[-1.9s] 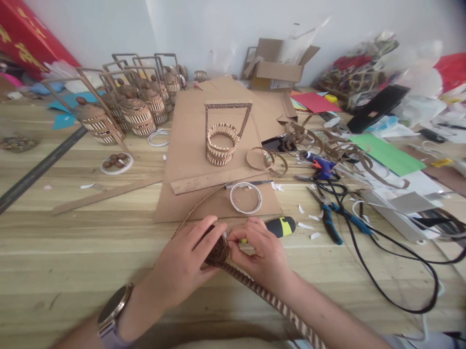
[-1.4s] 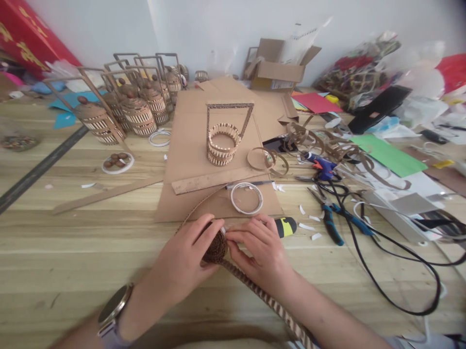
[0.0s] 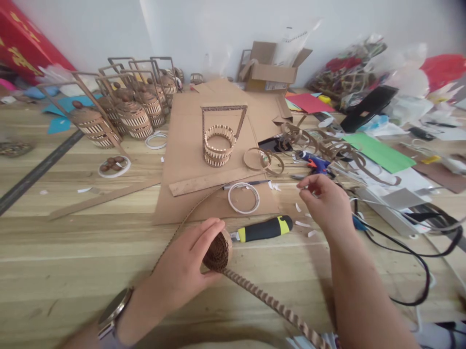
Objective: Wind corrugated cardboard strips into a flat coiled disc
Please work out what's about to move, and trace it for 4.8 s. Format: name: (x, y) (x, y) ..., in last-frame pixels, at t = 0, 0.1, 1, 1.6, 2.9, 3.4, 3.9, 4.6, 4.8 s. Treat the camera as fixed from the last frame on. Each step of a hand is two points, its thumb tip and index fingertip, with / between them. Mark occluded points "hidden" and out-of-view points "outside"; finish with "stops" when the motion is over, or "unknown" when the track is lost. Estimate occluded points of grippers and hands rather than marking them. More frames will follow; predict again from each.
coiled corrugated cardboard disc: (218, 251) (218, 251) (208, 236) (224, 255) (218, 239) (230, 239) (224, 135) (206, 230) (204, 232)
left hand: (212, 258)/(224, 225) (212, 259)/(224, 224) (207, 249)/(214, 213) (212, 261)/(232, 235) (211, 248)/(217, 214) (210, 253)/(221, 219) (206, 240)/(212, 211) (205, 242)/(214, 211) (207, 244)/(218, 218)
right hand: (303, 190)/(300, 187) (302, 189)/(298, 187) (254, 262)/(250, 258) (243, 240)/(242, 240) (230, 233)/(238, 242) (238, 235)/(249, 233) (229, 139)/(235, 144) (211, 237)/(225, 240) (209, 245)/(221, 244)

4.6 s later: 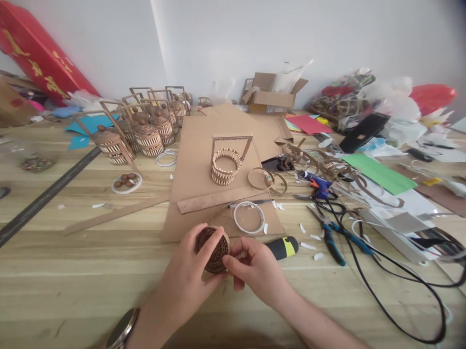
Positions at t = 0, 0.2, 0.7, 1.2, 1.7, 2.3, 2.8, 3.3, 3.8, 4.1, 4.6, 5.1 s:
coiled corrugated cardboard disc: (213, 250) (212, 252) (215, 263) (221, 309) (223, 309) (222, 285) (227, 290) (227, 295) (225, 291) (227, 284) (218, 259) (221, 266)
white double-sided tape roll: (249, 217) (249, 217) (248, 217) (248, 264) (233, 251) (220, 234) (220, 237) (224, 239) (222, 233) (236, 226) stops
small white tape piece: hidden hidden hidden hidden hidden (237, 248) (235, 243) (236, 238) (236, 233) (236, 220) (253, 222) (245, 230)
left hand: (212, 263)/(222, 231) (214, 265)/(225, 238) (216, 276)/(224, 241) outside/(241, 284) outside/(242, 283) (226, 326)/(234, 259) (230, 325)/(239, 259) (233, 337)/(240, 269) (229, 327)/(238, 262) (234, 313)/(236, 259) (225, 280)/(225, 235) (241, 296)/(232, 240)
right hand: (219, 258)/(232, 261) (217, 267)/(228, 265) (256, 233)/(249, 232) (259, 241)/(251, 249) (251, 239)/(239, 239) (254, 243)/(247, 241) (238, 252)/(226, 253) (239, 246)/(237, 251) (249, 240)/(232, 232) (250, 235)/(230, 223) (246, 275)/(251, 221) (240, 263)/(244, 231)

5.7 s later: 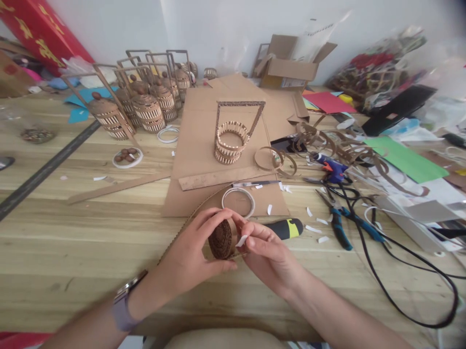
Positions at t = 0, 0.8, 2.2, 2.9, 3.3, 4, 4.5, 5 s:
coiled corrugated cardboard disc: (223, 238) (223, 241) (225, 252) (217, 232) (215, 232) (214, 231) (216, 234) (216, 234)
small white tape piece: (242, 240) (237, 242) (239, 249) (231, 231) stops
left hand: (234, 262)/(236, 216) (237, 265)/(239, 219) (242, 279)/(239, 225) (217, 243)/(226, 212) stops
right hand: (246, 240)/(245, 239) (237, 240)/(241, 237) (228, 258)/(240, 246) (230, 240)/(233, 242) (232, 241)/(231, 245) (234, 240)/(228, 242) (235, 238)/(230, 246) (238, 236)/(232, 245)

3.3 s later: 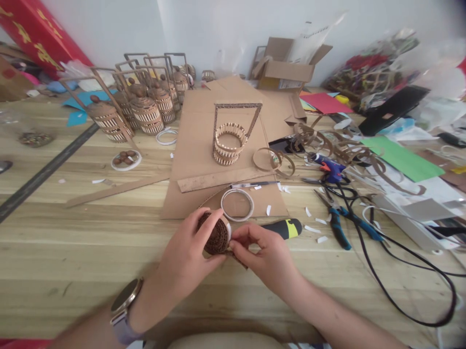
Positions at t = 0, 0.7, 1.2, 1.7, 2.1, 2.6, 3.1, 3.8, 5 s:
coiled corrugated cardboard disc: (215, 234) (214, 233) (215, 235) (216, 236) (214, 233) (217, 236) (216, 237) (214, 234) (189, 225)
long corrugated cardboard strip: (202, 205) (202, 205) (202, 205) (202, 205) (202, 205) (202, 205) (202, 205) (202, 205) (210, 220)
small white tape piece: (229, 231) (228, 230) (229, 230) (229, 230) (227, 224) (228, 227) (251, 210) hidden (263, 215)
left hand: (217, 243)/(224, 212) (216, 243)/(221, 210) (215, 245)/(223, 212) (216, 245)/(224, 212) (214, 242)/(220, 212) (215, 246)/(222, 216) (220, 251)/(223, 215) (225, 250)/(221, 210) (204, 251)/(196, 207)
right hand: (232, 242)/(231, 246) (233, 241)/(228, 243) (234, 239)/(230, 247) (237, 237)/(232, 247) (237, 239)/(229, 243) (239, 242)/(235, 248) (260, 216)/(257, 219) (244, 241)/(240, 232) (213, 234)/(209, 229)

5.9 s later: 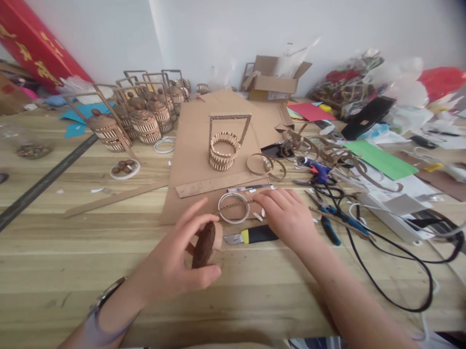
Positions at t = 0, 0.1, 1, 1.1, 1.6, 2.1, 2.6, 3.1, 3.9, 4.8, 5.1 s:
coiled corrugated cardboard disc: (206, 244) (209, 246) (220, 252) (221, 252) (222, 238) (221, 247) (222, 249) (215, 250) (212, 262) (215, 238) (214, 246)
long corrugated cardboard strip: (243, 202) (247, 201) (318, 237) (304, 227) (289, 226) (290, 227) (290, 227) (289, 227) (280, 230) (273, 218) (261, 217)
left hand: (217, 267)/(219, 222) (218, 265)/(222, 225) (225, 280)/(232, 235) (224, 278)/(232, 236) (215, 245)/(231, 227) (227, 247)/(240, 244) (228, 252)/(241, 242) (228, 257)/(237, 238) (220, 282)/(233, 239) (226, 260)/(221, 216) (219, 278)/(221, 218)
right hand: (265, 199)/(251, 198) (269, 200)/(255, 199) (238, 231)/(222, 225) (235, 235)/(221, 228) (243, 238)/(229, 226) (237, 246)/(225, 237) (234, 250)/(226, 245) (232, 256)/(224, 248) (237, 269)/(226, 257) (243, 247)/(228, 241) (241, 255)/(229, 247)

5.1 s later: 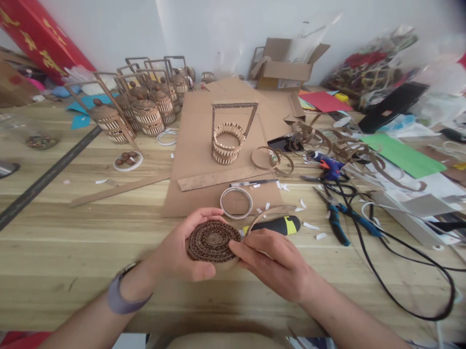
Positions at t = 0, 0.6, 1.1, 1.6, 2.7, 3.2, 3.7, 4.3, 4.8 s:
coiled corrugated cardboard disc: (213, 242) (217, 239) (212, 256) (229, 181) (233, 132) (228, 250) (218, 271) (207, 230) (208, 230)
long corrugated cardboard strip: (264, 214) (260, 217) (246, 224) (261, 236) (252, 184) (260, 224) (276, 204) (250, 186) (253, 185)
left hand: (217, 276)/(222, 214) (202, 275)/(222, 208) (185, 282)/(226, 215) (184, 210)/(220, 205) (201, 219)/(218, 214) (185, 215)/(228, 223) (211, 310)/(244, 245) (222, 250)/(221, 209) (223, 243)/(217, 207)
right hand: (241, 253)/(228, 245) (245, 237)/(236, 233) (242, 251)/(233, 248) (249, 190)/(249, 200) (243, 134)/(251, 153) (254, 241)/(255, 243) (238, 251)/(243, 257) (262, 227)/(239, 221) (225, 248)/(229, 228)

